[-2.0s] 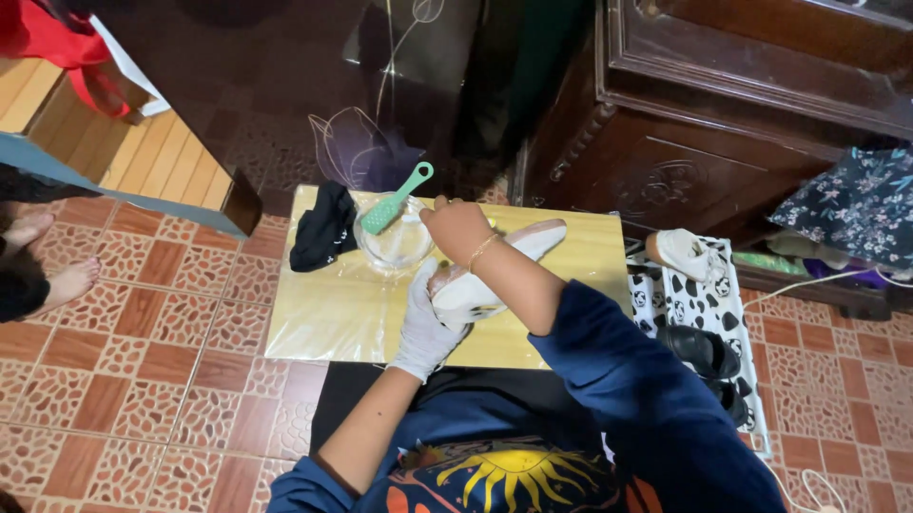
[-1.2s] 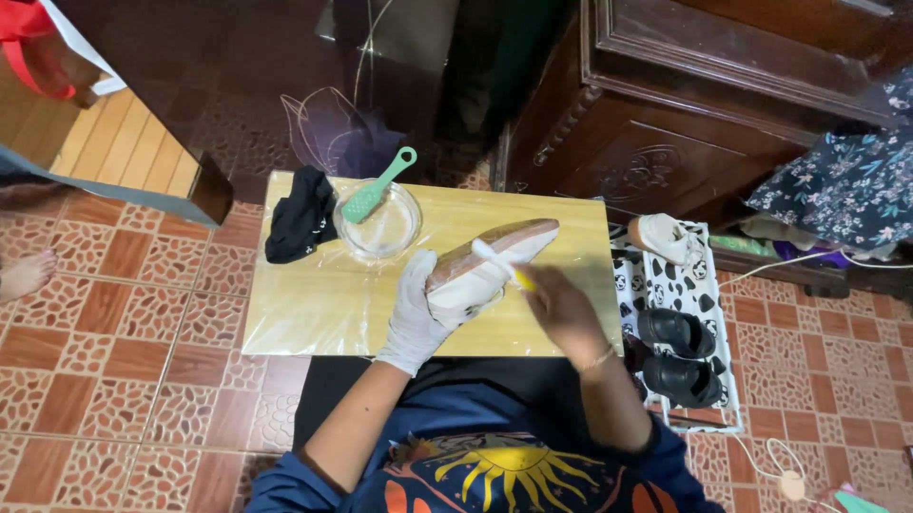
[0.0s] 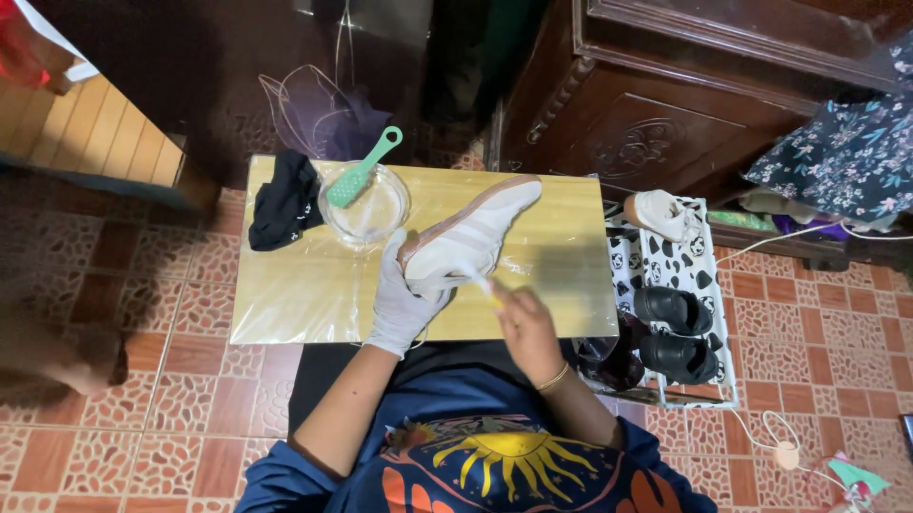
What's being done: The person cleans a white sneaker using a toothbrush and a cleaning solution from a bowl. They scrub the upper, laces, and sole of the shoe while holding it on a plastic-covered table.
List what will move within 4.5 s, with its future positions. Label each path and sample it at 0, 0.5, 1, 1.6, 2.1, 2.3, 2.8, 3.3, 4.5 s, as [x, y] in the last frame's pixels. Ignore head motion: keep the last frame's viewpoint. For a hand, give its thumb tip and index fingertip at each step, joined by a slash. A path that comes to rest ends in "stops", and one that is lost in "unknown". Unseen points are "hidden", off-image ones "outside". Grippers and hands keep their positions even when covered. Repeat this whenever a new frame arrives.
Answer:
white sneaker with brown sole: [468, 237] [475, 247] [477, 248] [489, 241] [486, 247] [487, 245] [487, 236] stops
white and yellow toothbrush: [494, 295] [462, 299] [498, 294] [520, 287] [525, 271] [555, 246] [547, 226] [515, 255] [551, 243]
left hand: [447, 286]/[398, 236] [456, 290]/[402, 232] [465, 297]/[407, 227] [477, 280]/[435, 235] [464, 295]/[450, 251] [457, 292]/[453, 253] [451, 283]/[445, 242] stops
right hand: [501, 309]/[492, 285] [480, 312]/[461, 292] [500, 308]/[483, 286] [521, 299]/[514, 269] [540, 287]/[525, 265] [559, 265]/[558, 237] [551, 250]/[548, 217] [521, 285]/[516, 272] [554, 261]/[551, 233]

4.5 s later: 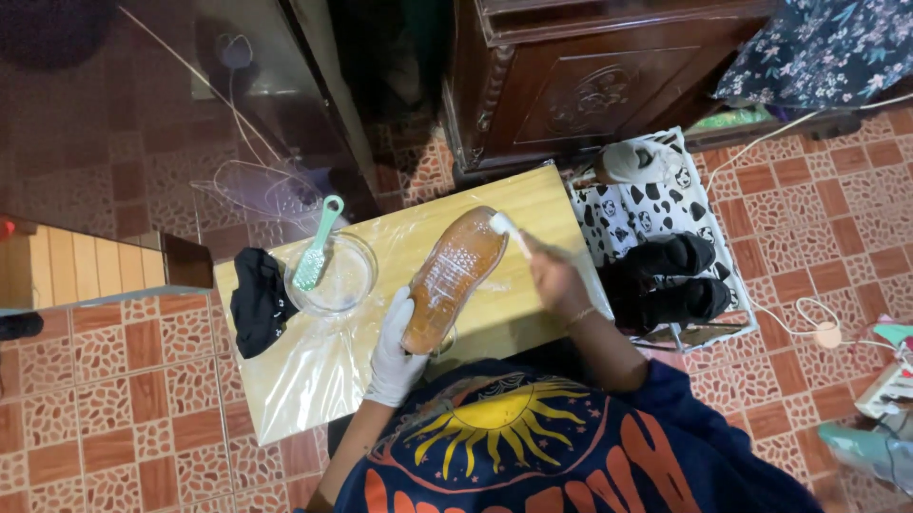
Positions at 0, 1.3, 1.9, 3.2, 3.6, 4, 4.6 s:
white sneaker with brown sole: [454, 278] [445, 270] [433, 278] [444, 263] stops
white and yellow toothbrush: [524, 248] [495, 276] [402, 261] [520, 240] [501, 265] [487, 285] [497, 265]
left hand: [433, 331]/[408, 300] [428, 323]/[397, 293] [428, 324]/[390, 289] [401, 286]/[407, 262] [403, 287]/[417, 271] [396, 283]/[413, 269] [387, 285]/[405, 275]
right hand: [532, 266]/[521, 237] [504, 293]/[498, 280] [429, 264]/[396, 251] [516, 237]/[528, 257] [496, 262]/[509, 273] [481, 283]/[494, 288] [492, 264]/[507, 272]

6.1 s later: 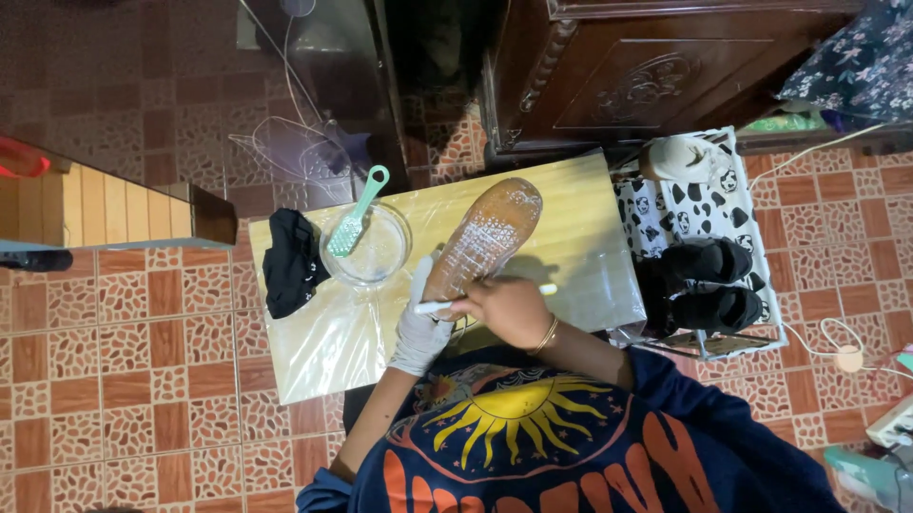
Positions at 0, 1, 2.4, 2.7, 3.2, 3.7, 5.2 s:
white and yellow toothbrush: [465, 302] [481, 262] [543, 190] [517, 239] [574, 226] [532, 243] [539, 244]
left hand: [439, 273]/[456, 255] [425, 268]/[444, 260] [424, 277]/[428, 259] [417, 269]/[432, 256] [413, 267]/[432, 255] [455, 291]/[434, 255] [470, 309]/[457, 276]
right hand: [457, 306]/[467, 291] [475, 266]/[495, 277] [529, 182]/[548, 201] [510, 237]/[523, 252] [562, 231]/[568, 236] [529, 245]/[531, 241] [539, 260]/[548, 268]

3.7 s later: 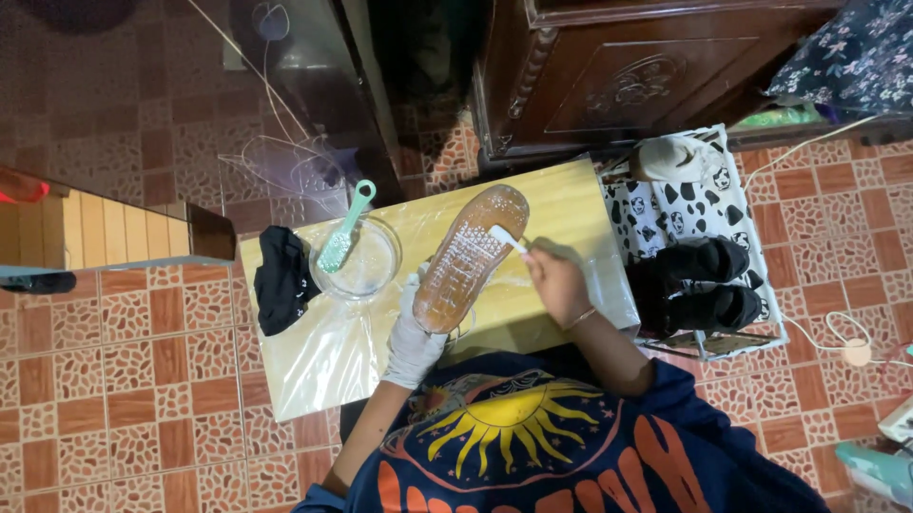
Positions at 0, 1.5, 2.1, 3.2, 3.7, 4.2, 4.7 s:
white and yellow toothbrush: [525, 252] [532, 253] [533, 246] [391, 273] [381, 276] [483, 304] [511, 282]
left hand: [447, 305]/[427, 268] [463, 321]/[449, 290] [467, 323]/[454, 297] [458, 321]/[445, 304] [456, 320]/[445, 300] [461, 318]/[453, 294] [464, 312]/[458, 291]
right hand: [521, 254]/[524, 250] [533, 268]/[543, 276] [529, 253]/[540, 260] [405, 269]/[398, 269] [391, 272]/[380, 266] [509, 330]/[471, 305] [520, 303]/[497, 276]

